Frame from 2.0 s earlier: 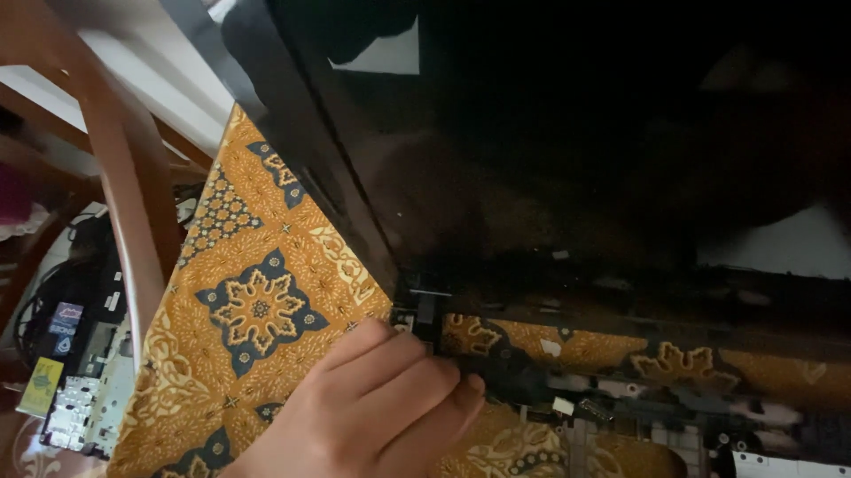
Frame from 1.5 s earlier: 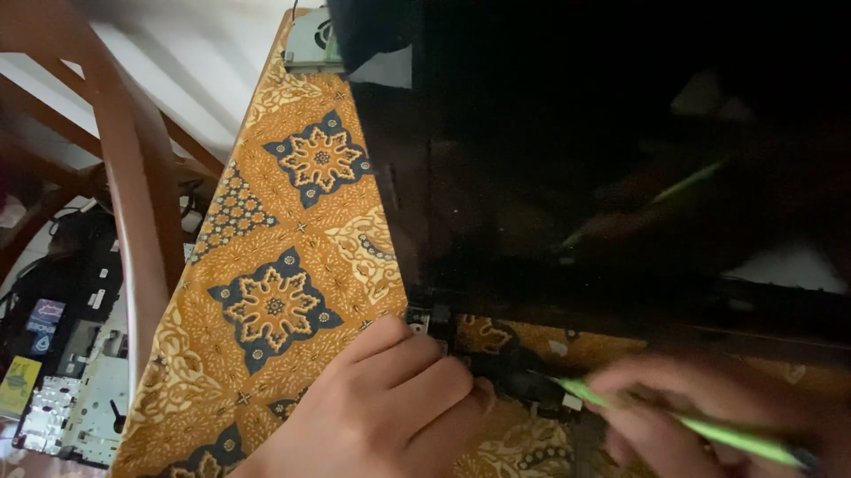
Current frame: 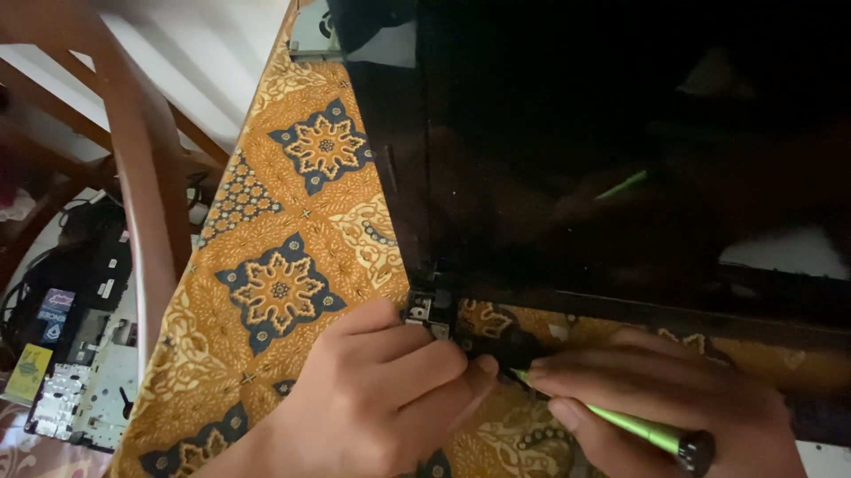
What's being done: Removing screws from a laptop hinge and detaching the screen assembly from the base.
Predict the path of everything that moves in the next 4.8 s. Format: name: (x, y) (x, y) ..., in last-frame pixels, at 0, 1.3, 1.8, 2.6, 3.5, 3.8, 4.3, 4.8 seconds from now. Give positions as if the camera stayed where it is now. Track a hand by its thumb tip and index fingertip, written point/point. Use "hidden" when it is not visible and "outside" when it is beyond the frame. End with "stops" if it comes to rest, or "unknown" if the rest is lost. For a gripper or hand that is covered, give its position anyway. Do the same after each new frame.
green precision screwdriver: (622, 421) (534, 468) (530, 466) (547, 410) (645, 435) (629, 450) (592, 465) outside
thin black cable with white connector: (512, 369) (479, 374) (476, 370) (491, 359) (559, 374) (551, 376) (539, 382) (522, 385)
left hand: (495, 362)/(475, 380) (444, 365)/(431, 383) (440, 355)/(427, 379) (442, 352)/(425, 378) (477, 386)/(478, 369) (479, 383)/(481, 370) (484, 369)/(477, 367) (476, 369)/(472, 369)
right hand: (560, 405)/(531, 379) (510, 395)/(509, 377) (519, 391)/(509, 365) (514, 375)/(509, 344) (592, 416)/(583, 368) (593, 431)/(583, 419) (577, 450)/(561, 446) (549, 438)/(535, 416)

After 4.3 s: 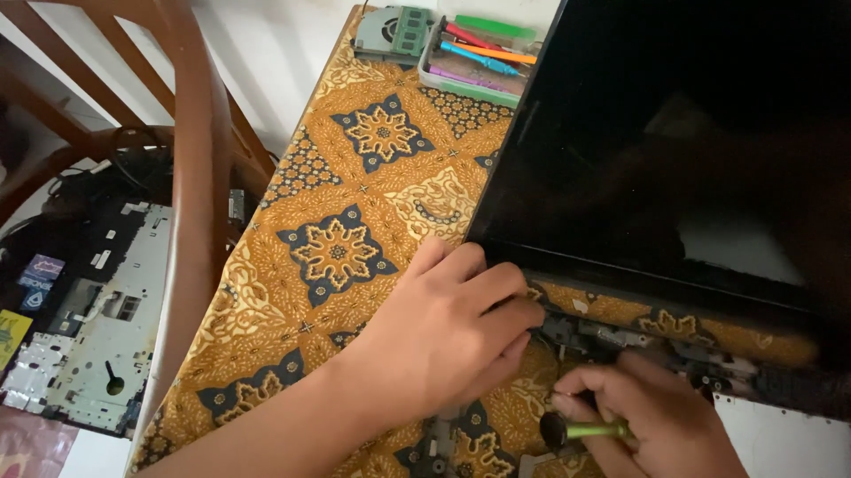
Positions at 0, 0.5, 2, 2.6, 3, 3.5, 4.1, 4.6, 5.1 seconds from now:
green precision screwdriver: (596, 430) (583, 446) (614, 390) (540, 313) (583, 300) (612, 323) (605, 358) (564, 418) (548, 439)
thin black cable with white connector: (553, 356) (551, 347) (555, 341) (554, 330) (553, 319) (551, 323) (552, 323) (549, 353) (534, 365)
left hand: (529, 323)/(523, 322) (519, 325)/(517, 324) (528, 328)/(522, 319) (530, 334)/(515, 312) (528, 327)/(538, 319) (523, 325)/(538, 322) (525, 331)/(534, 321) (530, 322)/(536, 323) (516, 338)/(528, 334)
right hand: (582, 418)/(568, 414) (567, 397)/(555, 379) (585, 378)/(589, 383) (547, 298)/(551, 300) (582, 309)/(575, 284) (608, 338)/(603, 309) (597, 377)/(593, 348) (567, 415)/(562, 393) (533, 435)/(563, 438)

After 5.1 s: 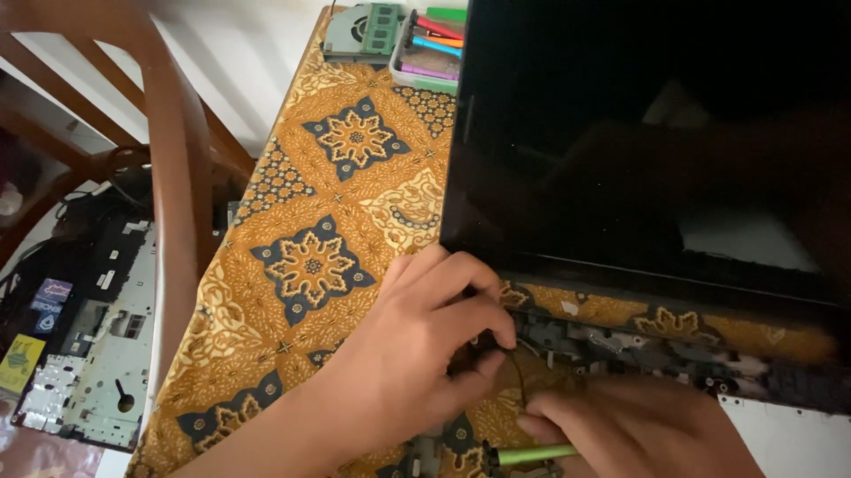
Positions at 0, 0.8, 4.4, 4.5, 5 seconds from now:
thin black cable with white connector: (519, 377) (518, 379) (523, 340) (525, 346) (515, 362)
left hand: (496, 350)/(506, 346) (492, 343)/(488, 352) (403, 319)/(464, 322) (409, 318)/(461, 323) (412, 310)/(448, 332)
right hand: (521, 450)/(555, 451) (535, 430)/(541, 386) (342, 206)/(361, 90) (414, 314)/(422, 209) (534, 416)/(538, 388)

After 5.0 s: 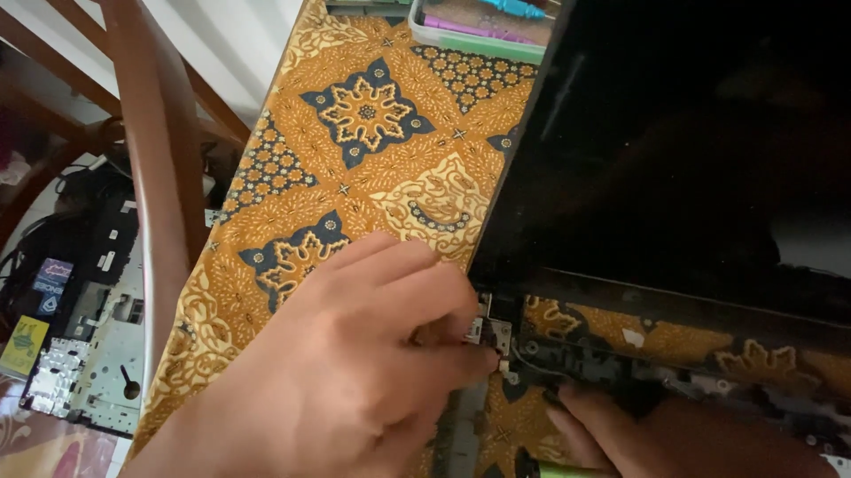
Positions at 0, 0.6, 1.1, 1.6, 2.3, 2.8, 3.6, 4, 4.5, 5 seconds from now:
green precision screwdriver: (569, 471) (580, 465) (572, 472) outside (572, 477) (608, 439) (600, 393) (603, 378) (618, 390) (616, 378)
thin black cable with white connector: (545, 372) (548, 369) (544, 373) (545, 376) (550, 375) (562, 366) (548, 347) (546, 344) (559, 348) (566, 345)
left hand: (437, 349)/(484, 377) (499, 359)/(463, 381) (500, 357)/(500, 370) (510, 361)/(460, 386) (517, 367)/(484, 377) (521, 382)/(490, 393) (516, 400)/(511, 400) (513, 392)/(501, 407) (524, 382)/(503, 394) (511, 380)/(494, 413)
right hand: (566, 436)/(571, 403) (576, 395)/(590, 378) (554, 421)/(567, 389) (562, 424)/(573, 389) (568, 419)/(581, 384) (595, 335)/(581, 351) (592, 392)/(558, 366) (583, 382)/(562, 350) (598, 377)/(581, 339) (610, 381)/(583, 348)

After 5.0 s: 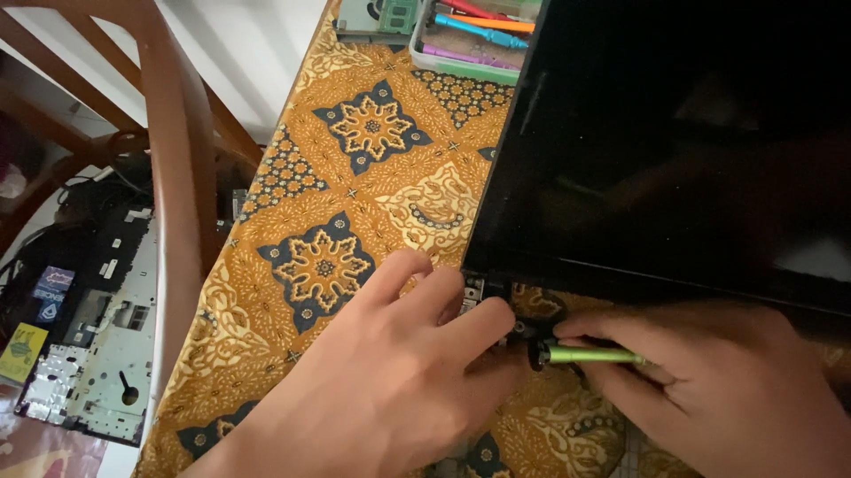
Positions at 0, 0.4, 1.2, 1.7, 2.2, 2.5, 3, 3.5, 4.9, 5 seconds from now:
green precision screwdriver: (594, 355) (625, 366) (617, 374) (571, 434) (591, 418) (574, 416) (606, 445) (558, 467) (569, 474) (568, 472)
thin black cable with white connector: (551, 328) (574, 333) (575, 337) (592, 349) (595, 340) (592, 339) (611, 359) (589, 374) stops
left hand: (502, 343)/(489, 373) (545, 333)/(559, 330) (552, 336)/(558, 336) (543, 337)/(558, 338) (543, 330)/(555, 334) (547, 341)/(558, 341) (537, 346)/(555, 346) (543, 346)/(561, 350) (538, 317)/(532, 346) (547, 319)/(537, 341)
right hand: (590, 359)/(565, 330) (619, 376)/(595, 338) (591, 395)/(579, 356) (590, 409)/(581, 360) (626, 373)/(567, 352) (632, 392)/(577, 350) (616, 417)/(599, 385) (583, 438)/(583, 406) (572, 446)/(577, 394) (572, 448)/(578, 396)

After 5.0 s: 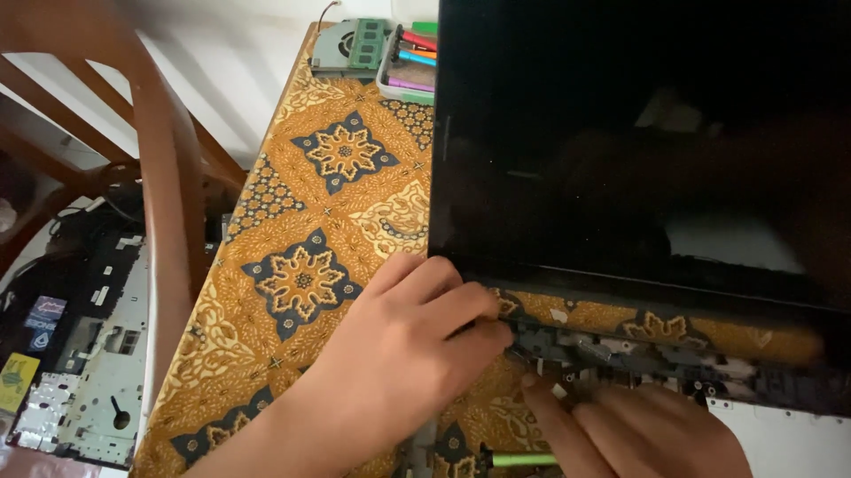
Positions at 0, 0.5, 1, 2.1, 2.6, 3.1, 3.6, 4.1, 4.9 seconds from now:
green precision screwdriver: (527, 459) (557, 421) (555, 411) (581, 389) (633, 377) (585, 387) (570, 405) (561, 394) (611, 376)
thin black cable with white connector: (535, 368) (530, 368) (534, 368) (551, 359) (562, 349) (555, 361) (553, 376) (551, 361) (552, 387)
left hand: (495, 319)/(487, 339) (493, 323)/(480, 352) (509, 364)/(497, 340) (514, 347)/(497, 344) (516, 365)/(501, 335) (522, 355)/(500, 336) (511, 347)/(498, 344) (501, 338)/(500, 341) (521, 357)/(505, 333)
right hand: (528, 437)/(535, 390) (543, 413)/(552, 405) (559, 399)/(567, 401) (583, 385)/(575, 365) (612, 404)/(587, 346) (593, 400)/(583, 376) (562, 409)/(584, 415) (574, 403)/(590, 374) (575, 413)/(576, 403)

